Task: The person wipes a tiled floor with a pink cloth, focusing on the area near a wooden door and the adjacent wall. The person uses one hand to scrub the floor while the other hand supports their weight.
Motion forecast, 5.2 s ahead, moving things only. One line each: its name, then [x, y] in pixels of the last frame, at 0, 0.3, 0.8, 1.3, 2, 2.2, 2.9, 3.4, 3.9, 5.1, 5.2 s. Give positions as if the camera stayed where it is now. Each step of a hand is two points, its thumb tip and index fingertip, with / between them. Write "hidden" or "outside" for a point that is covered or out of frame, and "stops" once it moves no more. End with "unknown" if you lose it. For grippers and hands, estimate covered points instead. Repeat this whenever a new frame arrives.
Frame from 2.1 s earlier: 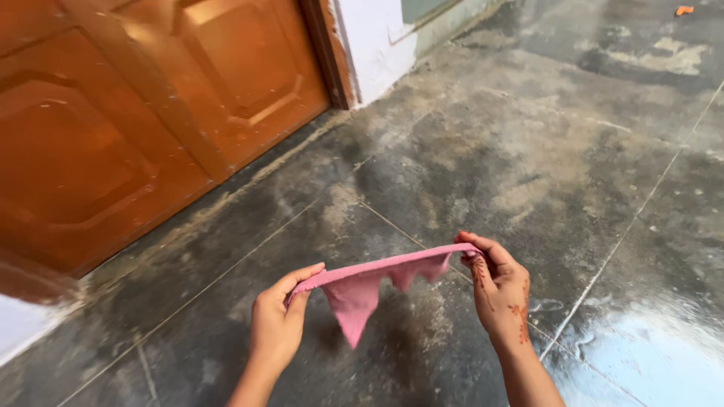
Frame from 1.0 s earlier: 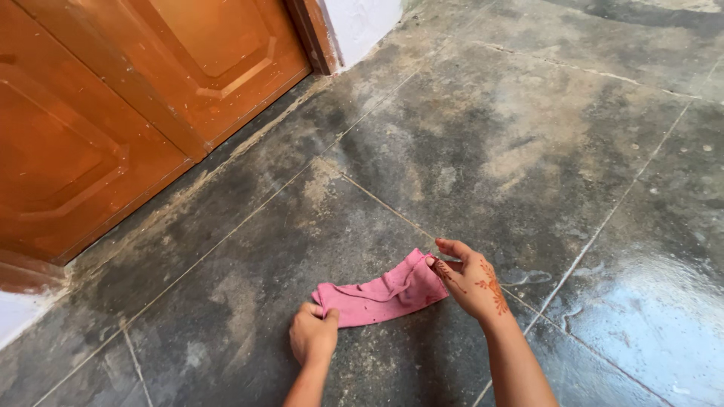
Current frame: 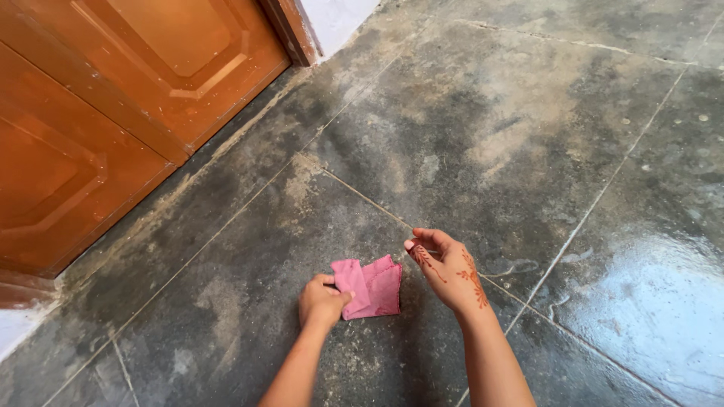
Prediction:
pink cloth: [368, 287] [373, 287] [441, 236] [522, 292] [414, 220] [415, 220] [418, 221] [274, 249] [178, 288] outside [151, 404]
left hand: [348, 292]/[332, 280] [373, 286]/[361, 275] [431, 266]/[423, 263] [470, 284]/[471, 271] [396, 259]/[403, 253] [420, 264]/[428, 260] [412, 248]/[414, 240] [277, 261]/[274, 264] [221, 298]/[209, 284] outside/[149, 396] outside/[154, 402]
right hand: [409, 244]/[417, 232] [437, 230]/[435, 222] [502, 227]/[489, 220] [468, 218]/[445, 219] [455, 215]/[427, 220] [464, 218]/[436, 220] [448, 226]/[431, 227] [396, 253]/[401, 248] [340, 287]/[373, 258] [325, 289]/[357, 257] [321, 287]/[352, 253]

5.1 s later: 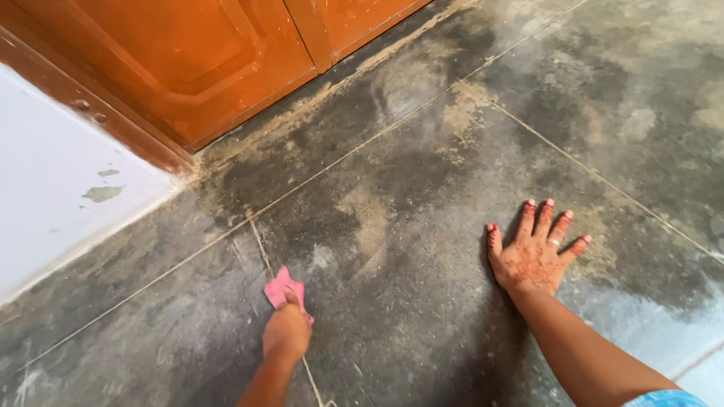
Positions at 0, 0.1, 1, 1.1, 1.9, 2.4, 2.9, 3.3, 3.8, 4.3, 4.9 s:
pink cloth: [285, 292] [286, 287] [295, 238] [305, 239] [313, 251] [665, 228] [445, 163] [462, 227] [448, 265] outside [463, 233]
left hand: [300, 299]/[283, 279] [304, 307]/[286, 286] [308, 264]/[298, 239] [314, 266]/[307, 245] [324, 250]/[312, 245] [659, 255]/[669, 229] [455, 174]/[454, 163] [466, 245]/[460, 232] [449, 283]/[449, 276] outside [481, 244]/[472, 244]
right hand: [491, 224]/[533, 199] [489, 220]/[530, 194] [486, 232]/[521, 209] [493, 264]/[521, 230] [634, 319]/[677, 289] [607, 327]/[650, 298] [621, 316]/[664, 284] [617, 313]/[662, 284] outside [722, 381]/outside outside

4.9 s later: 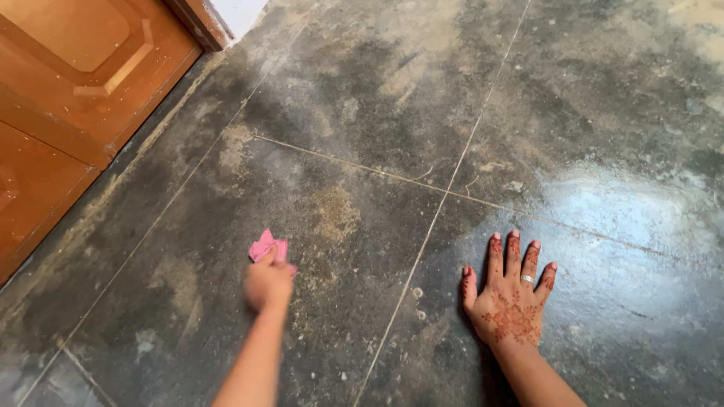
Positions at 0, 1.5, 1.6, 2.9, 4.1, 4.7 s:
pink cloth: [269, 249] [389, 302] [397, 281] [214, 331] [163, 275] outside
left hand: [287, 252]/[284, 255] [401, 315]/[389, 306] [402, 281]/[387, 277] [230, 335]/[214, 326] [163, 270]/[160, 272] outside
right hand: [469, 270]/[500, 235] [413, 314]/[424, 279] [416, 315]/[425, 279] [362, 338]/[369, 300] [289, 359]/[313, 319] [284, 356]/[311, 317]

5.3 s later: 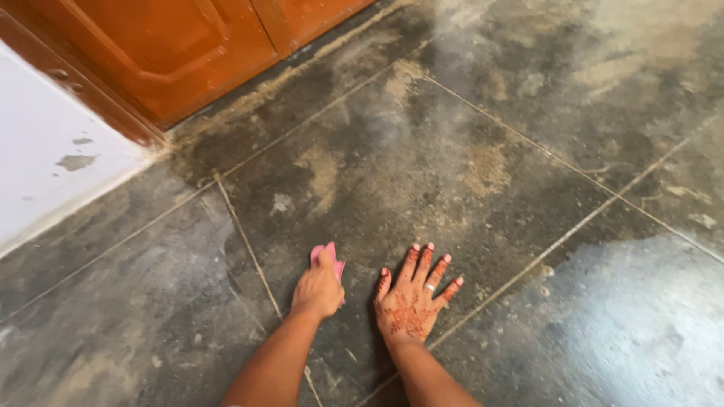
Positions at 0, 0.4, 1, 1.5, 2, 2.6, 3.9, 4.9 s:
pink cloth: [328, 262] [482, 275] [266, 323] [360, 355] [370, 348] [249, 327] [310, 353] hidden
left hand: [337, 280]/[324, 253] [452, 294]/[453, 270] [280, 345]/[266, 330] [363, 390]/[368, 374] [380, 385]/[379, 357] [270, 321]/[263, 327] [303, 340]/[313, 328] unknown
right hand: [389, 273]/[417, 249] [440, 258]/[441, 252] [408, 295]/[416, 278] [390, 309]/[402, 289] [394, 304]/[405, 284] [423, 268]/[433, 250] [346, 323]/[359, 293] unknown

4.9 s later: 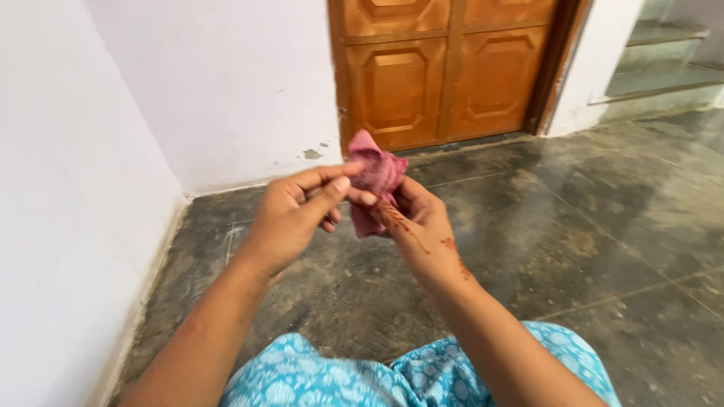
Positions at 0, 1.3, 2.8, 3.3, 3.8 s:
pink cloth: [374, 179] [482, 197] [402, 189] [396, 190] [369, 176]
left hand: [343, 184]/[358, 169] [417, 179]/[416, 177] [327, 219]/[326, 215] [331, 202]/[319, 194] [333, 204]/[320, 197]
right hand: [372, 199]/[367, 183] [490, 199]/[481, 193] [405, 197]/[406, 192] [383, 207]/[396, 190] [354, 186]/[364, 179]

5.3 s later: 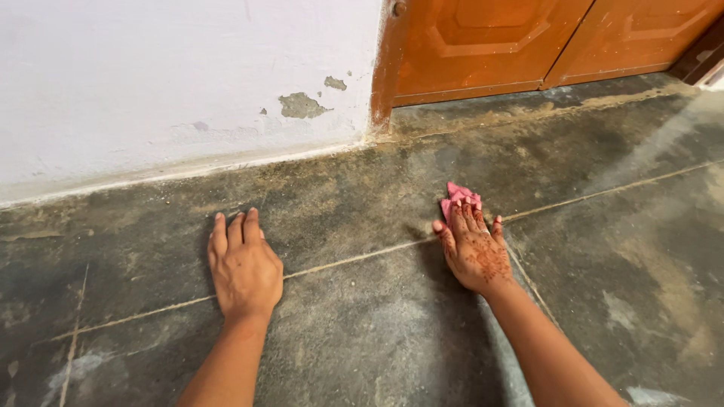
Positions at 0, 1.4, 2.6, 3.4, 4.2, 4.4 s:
pink cloth: [459, 200] [478, 212] [399, 204] [491, 227] [292, 251] [453, 230]
left hand: [260, 235]/[252, 211] [486, 217]/[485, 221] [403, 205]/[407, 212] [475, 246]/[483, 235] [299, 274]/[289, 267] [442, 241]/[440, 239]
right hand: [433, 226]/[447, 194] [427, 317]/[445, 264] [434, 313]/[459, 269] [431, 317]/[449, 271] [433, 312]/[455, 269] [433, 320]/[455, 269]

